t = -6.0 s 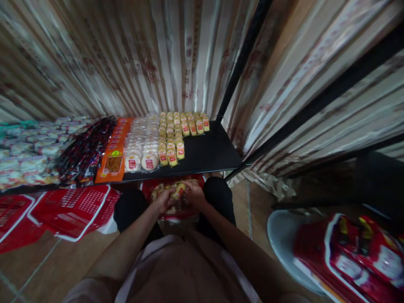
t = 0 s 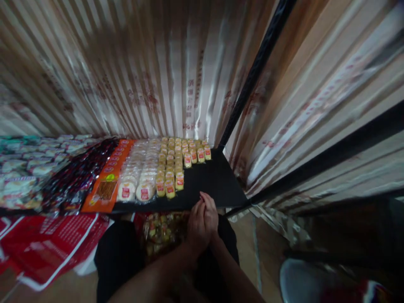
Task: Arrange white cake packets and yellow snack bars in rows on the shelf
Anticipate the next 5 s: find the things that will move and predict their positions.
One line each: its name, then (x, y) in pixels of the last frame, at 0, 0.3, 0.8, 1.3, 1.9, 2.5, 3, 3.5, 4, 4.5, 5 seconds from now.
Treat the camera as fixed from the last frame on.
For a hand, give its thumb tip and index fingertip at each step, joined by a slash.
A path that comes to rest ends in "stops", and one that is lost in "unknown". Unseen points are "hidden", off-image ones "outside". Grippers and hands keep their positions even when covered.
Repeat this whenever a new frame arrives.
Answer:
yellow snack packet with red label: hidden hidden hidden hidden hidden (185, 225) (196, 207) (201, 193) (198, 178) (199, 166) (195, 161)
left hand: (205, 214)/(205, 203) (178, 234)/(181, 230) (165, 227)/(167, 226) unknown
right hand: (204, 207)/(199, 195) (179, 235)/(172, 226) (171, 236)/(167, 228) (170, 232)/(165, 227) (176, 237)/(171, 230) (189, 228)/(183, 219) (198, 211)/(195, 202) (205, 196)/(202, 192) (200, 187)/(198, 180) (202, 172)/(202, 165) (200, 169)/(200, 162)

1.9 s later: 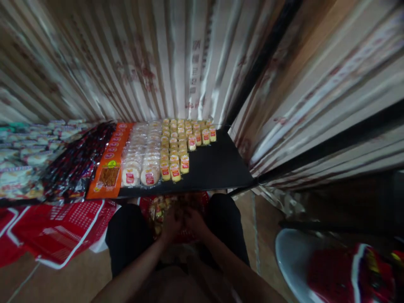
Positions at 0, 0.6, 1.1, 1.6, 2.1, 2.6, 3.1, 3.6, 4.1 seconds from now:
yellow snack packet with red label: hidden (195, 207) (206, 190) (210, 175) (205, 161) (205, 149) (201, 143) stops
right hand: (185, 217)/(179, 211) (199, 209)/(192, 201) (207, 193)/(204, 185) (214, 178)/(211, 174) (208, 170)/(205, 163) (208, 154)/(208, 147) (207, 151)/(206, 144) (205, 153)/(203, 147) (208, 163)/(203, 156)

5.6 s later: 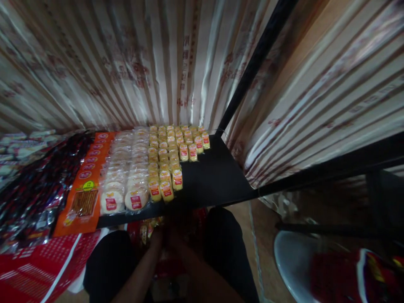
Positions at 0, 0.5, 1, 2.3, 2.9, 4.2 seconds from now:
yellow snack packet with red label: hidden hidden (182, 239) (211, 167) (206, 153) (201, 151)

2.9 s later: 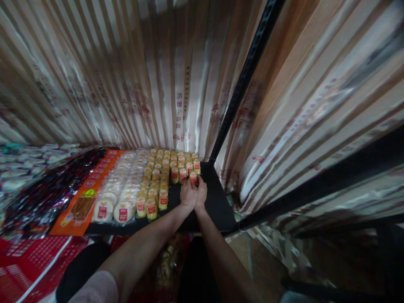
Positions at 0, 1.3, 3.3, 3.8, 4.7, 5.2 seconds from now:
yellow snack packet with red label: hidden hidden hidden hidden (154, 260) (176, 245)

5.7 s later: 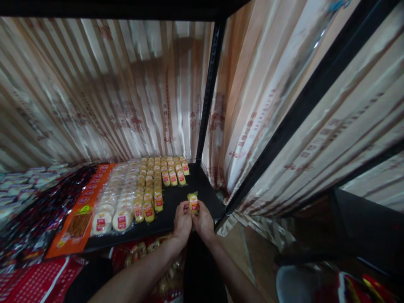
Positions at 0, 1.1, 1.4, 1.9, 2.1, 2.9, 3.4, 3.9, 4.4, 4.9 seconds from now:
yellow snack packet with red label: (194, 204) (188, 172) stops
yellow snack packet with red label: hidden hidden hidden hidden hidden hidden hidden hidden (142, 260) (151, 257)
left hand: (191, 208)/(191, 202) (186, 181)/(189, 178) (186, 181)/(188, 178) (185, 183)/(188, 180) (186, 187)/(190, 184) (156, 266)/(158, 252) unknown
right hand: (193, 210)/(195, 201) (188, 175)/(191, 171) (191, 175)/(191, 171) (190, 175)/(191, 171) (192, 176)/(193, 172) (155, 248)/(152, 246) unknown

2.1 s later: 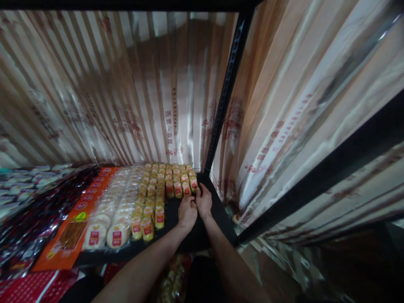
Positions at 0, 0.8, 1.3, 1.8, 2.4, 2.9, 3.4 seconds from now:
yellow snack packet with red label: hidden hidden hidden hidden (135, 285) (145, 288) (160, 281)
left hand: (192, 203)/(196, 199) (150, 297)/(154, 279) unknown
right hand: (199, 189)/(200, 184) (151, 275)/(148, 269) unknown

